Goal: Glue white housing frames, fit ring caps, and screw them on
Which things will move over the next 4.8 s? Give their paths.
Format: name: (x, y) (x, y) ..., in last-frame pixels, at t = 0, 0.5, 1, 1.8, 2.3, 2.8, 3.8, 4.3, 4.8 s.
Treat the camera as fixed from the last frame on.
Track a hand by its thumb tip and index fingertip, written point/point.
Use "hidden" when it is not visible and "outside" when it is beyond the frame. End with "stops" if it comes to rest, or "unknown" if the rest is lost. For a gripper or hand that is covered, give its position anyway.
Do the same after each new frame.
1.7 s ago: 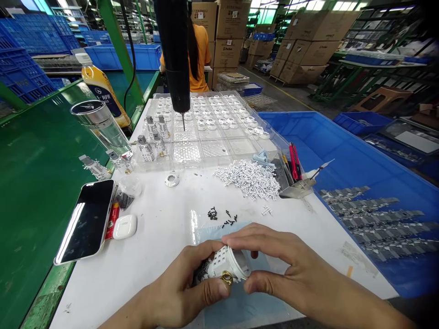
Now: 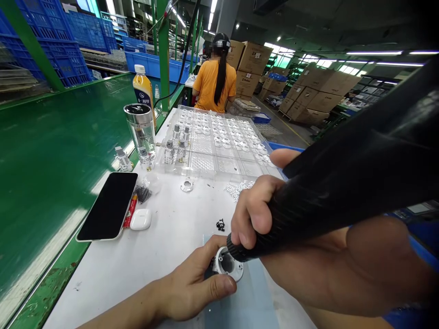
white housing frame with ring cap: (227, 265) (228, 264) (227, 265) (205, 240) (207, 241) (208, 241) (207, 245) (223, 261) (226, 263)
black electric screwdriver: (336, 183) (345, 166) (358, 162) (272, 190) (284, 195) (305, 194) (320, 198) (338, 205) (366, 215)
left hand: (235, 283)/(240, 250) (235, 282)/(241, 253) (235, 279)/(240, 257) (228, 246)/(217, 230) (225, 247)/(221, 237) (224, 246)/(219, 239) (230, 255)/(219, 239) (236, 280)/(232, 253) (239, 283)/(235, 255)

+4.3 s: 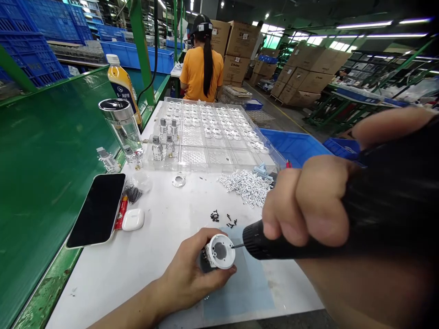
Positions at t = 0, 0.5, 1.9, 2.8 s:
white housing frame with ring cap: (219, 252) (221, 254) (189, 227) (209, 241)
black electric screwdriver: (333, 185) (356, 194) (337, 171) (354, 187)
left hand: (232, 269)/(227, 243) (235, 271)/(230, 245) (201, 216)/(204, 224) (225, 247)/(219, 237)

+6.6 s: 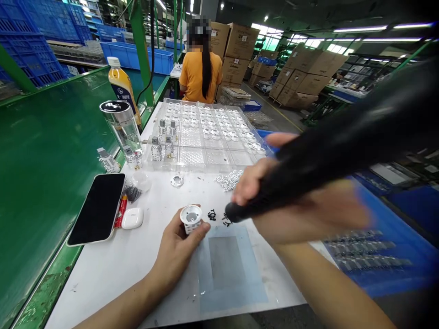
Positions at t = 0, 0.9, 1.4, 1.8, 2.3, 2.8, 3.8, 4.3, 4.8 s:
white housing frame with ring cap: (192, 219) (197, 233) (194, 230) (194, 231) (191, 230) (184, 215) (192, 219) (202, 233) (203, 233)
black electric screwdriver: (333, 151) (258, 168) (271, 166) (268, 167) (259, 166) (241, 130) (197, 37) stops
left hand: (207, 222)/(201, 213) (210, 231)/(208, 228) (207, 227)/(207, 225) (207, 229)/(205, 228) (209, 230)/(204, 225) (198, 218)/(197, 220) (206, 223)/(201, 218) (214, 239)/(209, 223) (216, 239)/(211, 224)
right hand: (348, 182)/(262, 146) (277, 175)/(234, 157) (290, 178)/(243, 155) (285, 177)/(238, 157) (268, 178)/(231, 159) unknown

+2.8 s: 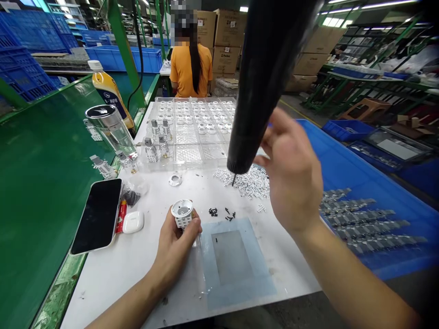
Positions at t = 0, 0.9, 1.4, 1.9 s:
white housing frame with ring cap: (182, 215) (192, 218) (203, 231) (204, 231)
black electric screwdriver: (233, 121) (172, 24) stops
left hand: (198, 216)/(197, 219) (205, 221)/(201, 216) (215, 236)/(209, 220) (217, 236)/(211, 221)

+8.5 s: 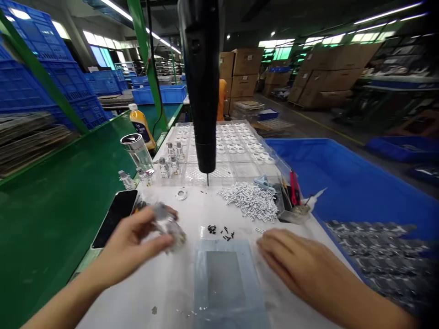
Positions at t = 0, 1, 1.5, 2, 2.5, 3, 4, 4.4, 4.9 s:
white housing frame with gray end: (167, 226) (225, 242) (225, 242) (226, 238) (238, 260) (233, 252) (232, 253) (230, 249) (230, 254)
translucent white glue bottle: (309, 204) (309, 204) (309, 204) (309, 204) (309, 204) (314, 203) (287, 237) (272, 240) (268, 241)
left hand: (173, 231)/(173, 214) (232, 238)/(229, 227) (233, 244)/(231, 230) (233, 253)/(227, 219) (228, 260)/(248, 252) (234, 261)/(238, 244) (243, 270)/(234, 253) (242, 265)/(232, 251) (242, 268)/(230, 251)

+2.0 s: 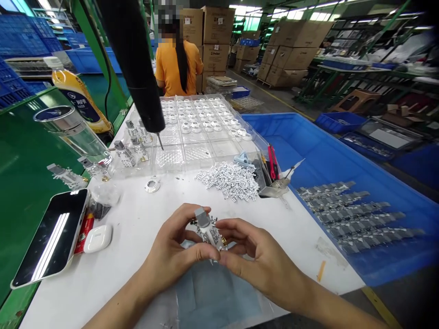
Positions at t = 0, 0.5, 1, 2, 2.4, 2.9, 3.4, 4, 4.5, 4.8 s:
white housing frame with gray end: (209, 232) (225, 254) (219, 247) (217, 248) (214, 242) (215, 247) stops
translucent white glue bottle: (284, 179) (284, 179) (293, 175) (292, 233) (266, 233) (258, 233) (255, 235) (254, 235) (255, 234) (270, 227)
left hand: (218, 250)/(209, 209) (214, 256)/(236, 244) (220, 256)/(223, 237) (231, 266)/(220, 246) (230, 259)/(216, 244) (230, 262)/(215, 243) (230, 265)/(216, 245) (231, 264)/(215, 245) (232, 271)/(215, 245) (230, 262)/(213, 246)
right hand: (219, 251)/(215, 224) (227, 251)/(221, 232) (295, 176)/(300, 168) (296, 252)/(252, 230) (262, 244)/(240, 233) (253, 241)/(238, 233) (255, 245)/(237, 237) (252, 243)/(238, 239) (252, 241)/(240, 237) (268, 231)/(244, 227)

